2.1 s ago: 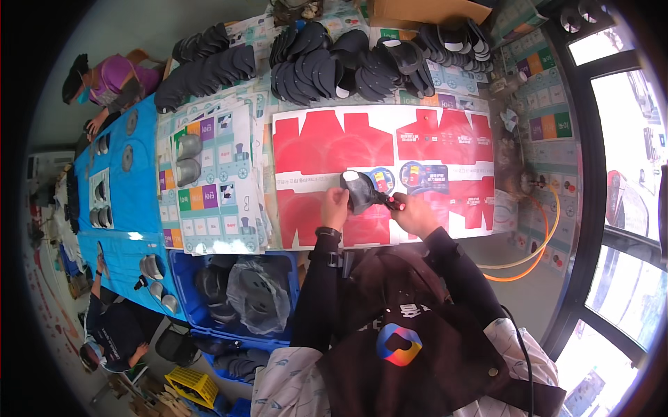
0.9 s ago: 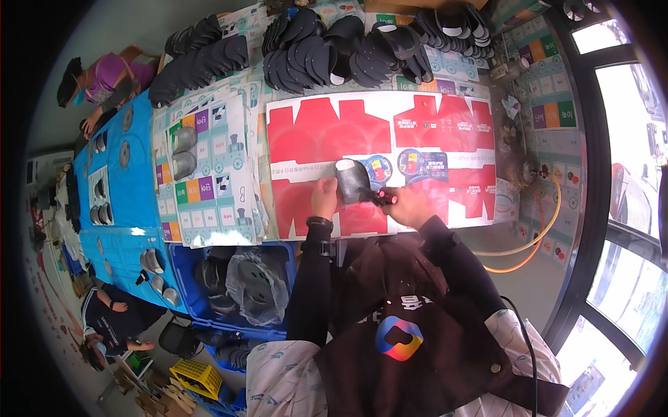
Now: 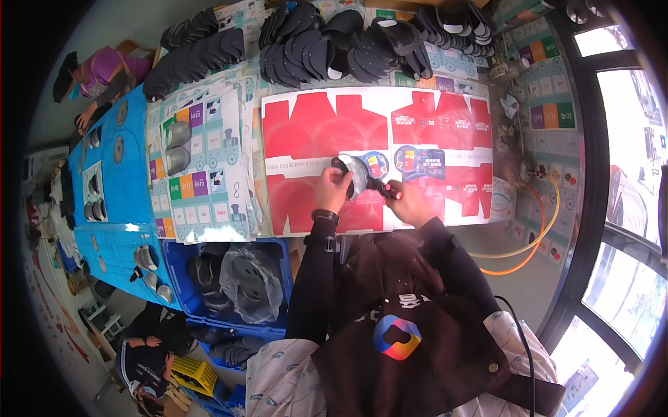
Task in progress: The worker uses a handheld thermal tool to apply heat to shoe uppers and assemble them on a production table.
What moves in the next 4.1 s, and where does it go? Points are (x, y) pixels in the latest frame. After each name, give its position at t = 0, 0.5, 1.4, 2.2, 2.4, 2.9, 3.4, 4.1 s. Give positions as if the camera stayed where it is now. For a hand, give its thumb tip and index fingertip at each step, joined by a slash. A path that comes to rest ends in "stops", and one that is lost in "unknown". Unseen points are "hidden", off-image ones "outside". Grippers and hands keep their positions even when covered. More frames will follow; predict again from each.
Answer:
black spray gun with hoses: (383, 189) (370, 181) (369, 175) (404, 171) (417, 173) (405, 172) (394, 171) (430, 201)
black shoe piece with white patch: (352, 175) (344, 178) (342, 176) (344, 175) (305, 176) (183, 196) (176, 194) (178, 186)
left hand: (351, 173)/(340, 175) (322, 176)/(319, 178) (308, 169)/(318, 178) (336, 178)/(332, 181) (293, 183)/(292, 184) (183, 210)/(180, 209) (185, 206)/(183, 203) (252, 73)/(250, 78)
right hand: (389, 196)/(388, 191) (370, 190)/(370, 189) (370, 187)/(365, 181) (408, 188)/(403, 175) (422, 189)/(414, 180) (413, 188)/(402, 177) (399, 187)/(393, 176) (436, 223)/(428, 202)

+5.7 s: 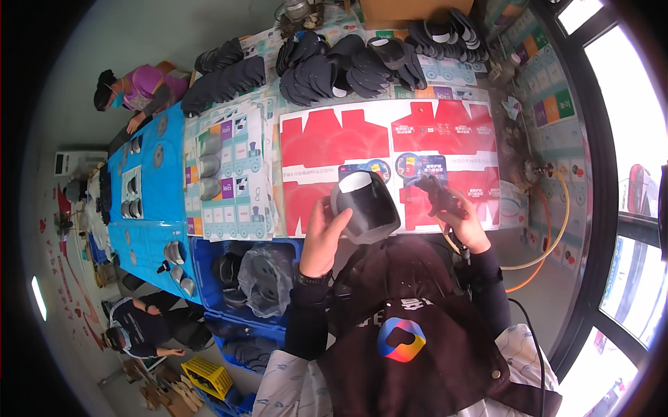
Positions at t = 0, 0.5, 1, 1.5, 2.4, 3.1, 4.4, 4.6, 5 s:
black spray gun with hoses: (438, 195) (438, 208) (422, 192) (383, 166) (390, 177) (391, 178) (380, 173) stops
black shoe piece with white patch: (365, 206) (349, 208) (357, 168) stops
left hand: (347, 210)/(343, 199) (342, 208)/(336, 202) (352, 173)/(343, 167) (351, 171)/(348, 171) (359, 171)/(355, 171) (349, 171)/(347, 175) (346, 171)/(345, 175) (332, 167)/(338, 174) (329, 163)/(339, 174)
right hand: (439, 212)/(437, 195) (437, 219)/(438, 210) (421, 204)/(424, 190) (383, 170)/(386, 172) (395, 180)/(395, 181) (394, 183)/(394, 182) (382, 181)/(382, 178) (374, 172)/(376, 176) (376, 178)/(378, 175)

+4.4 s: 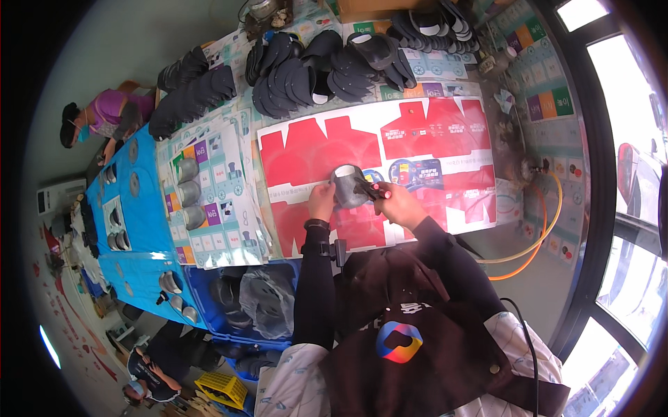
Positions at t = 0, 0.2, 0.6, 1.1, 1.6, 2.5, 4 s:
black spray gun with hoses: (373, 191) (365, 187) (367, 185) (371, 185) (367, 194) (421, 187) (445, 221)
black shoe piece with white patch: (349, 187) (343, 188) (344, 186) (343, 187) (340, 189) (230, 235) (197, 243)
left hand: (332, 183)/(331, 187) (316, 181)/(323, 187) (313, 179)/(325, 187) (310, 181)/(323, 189) (314, 187)/(321, 191) (235, 245)/(227, 245) (333, 108)/(317, 110)
right hand: (376, 200)/(375, 195) (366, 191)/(367, 192) (368, 194)/(369, 189) (371, 196)/(368, 189) (370, 196)/(369, 194) (427, 200)/(418, 193) (447, 239)/(443, 222)

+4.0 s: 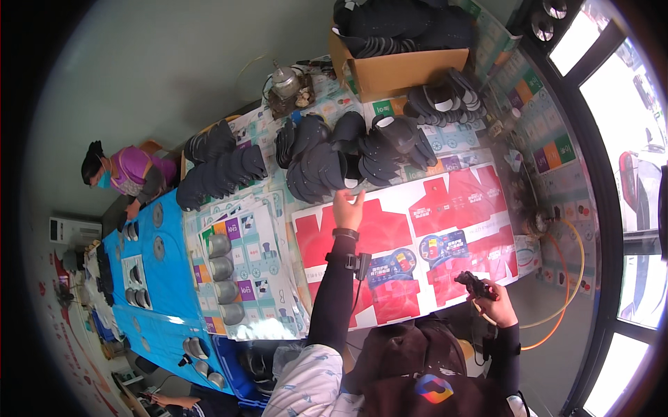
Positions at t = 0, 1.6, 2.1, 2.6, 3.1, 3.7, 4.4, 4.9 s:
black spray gun with hoses: (475, 287) (465, 286) (487, 285) (507, 266) (499, 262) (497, 258) (503, 269) (499, 271)
black shoe piece with white patch: (352, 173) (367, 286) (404, 295) (468, 269) (483, 259) (486, 261) stops
left hand: (365, 191)/(351, 192) (362, 282)/(351, 282) (388, 291)/(379, 286) (445, 268)/(435, 261) (458, 255)/(448, 254) (457, 258)/(449, 256) (467, 258)/(457, 254) (457, 258)/(449, 255)
right hand: (478, 302)/(473, 288) (471, 301)/(465, 287) (488, 297)/(484, 283) (507, 277)/(505, 269) (504, 271)/(500, 266) (501, 265)/(498, 262) (509, 276)/(503, 272) (504, 275)/(500, 272)

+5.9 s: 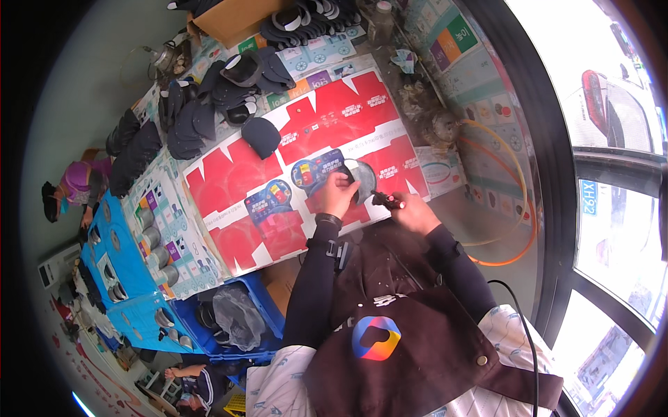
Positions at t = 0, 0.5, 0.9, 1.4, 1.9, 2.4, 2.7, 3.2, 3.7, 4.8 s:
black spray gun with hoses: (386, 201) (380, 181) (374, 175) (365, 184) (374, 187) (380, 180) (409, 174) (363, 181) (328, 201) (389, 185)
black shoe piece with white patch: (359, 180) (357, 180) (351, 181) (346, 181) (348, 182) (347, 179) (344, 183) (165, 215) (158, 201) (151, 206)
black shoe piece with white patch: (261, 137) (261, 137) (261, 137) (261, 137) (261, 137) (261, 137) (261, 137) (261, 137) (261, 137) (265, 205)
left hand: (357, 183)/(345, 178) (334, 180)/(334, 180) (318, 180)/(327, 185) (308, 182)/(313, 183) (321, 186)/(322, 187) (326, 188)/(326, 190) (348, 184)/(343, 188) (173, 222)/(172, 220) (177, 211)/(176, 215) (246, 206)/(257, 192)
right hand: (394, 206)/(392, 203) (382, 192)/(382, 188) (377, 185)/(377, 181) (375, 192)/(373, 189) (377, 189)/(376, 190) (388, 188)/(384, 183) (413, 189)/(405, 173) (375, 195)/(363, 185) (327, 216)/(323, 198) (399, 203)/(388, 189)

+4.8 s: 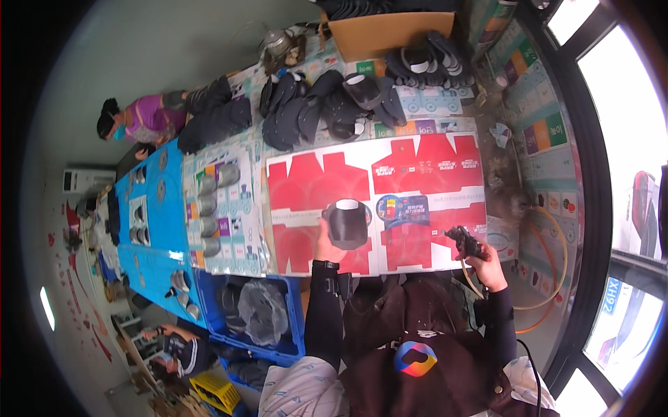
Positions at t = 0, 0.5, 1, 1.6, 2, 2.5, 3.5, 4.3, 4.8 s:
black spray gun with hoses: (466, 244) (433, 246) (400, 232) (397, 225) (403, 228) (409, 233) (401, 250) (405, 233) (396, 230)
black shoe piece with white patch: (348, 223) (377, 232) (381, 227) (381, 227) (386, 227) (385, 227) (382, 227) (381, 227) (375, 227)
left hand: (329, 217)/(343, 208) (364, 229)/(365, 226) (374, 230)/(369, 227) (372, 228)/(367, 222) (380, 228)/(373, 223) (379, 228)/(372, 222) (371, 227)/(366, 223) (372, 229)/(364, 224) (354, 223)/(355, 223)
right hand: (469, 262)/(463, 247) (436, 260)/(430, 247) (402, 242)/(401, 237) (402, 230)/(404, 230) (405, 236)/(406, 235) (412, 240)/(412, 236) (406, 254)/(404, 251) (407, 248)/(407, 241) (393, 235)/(396, 236)

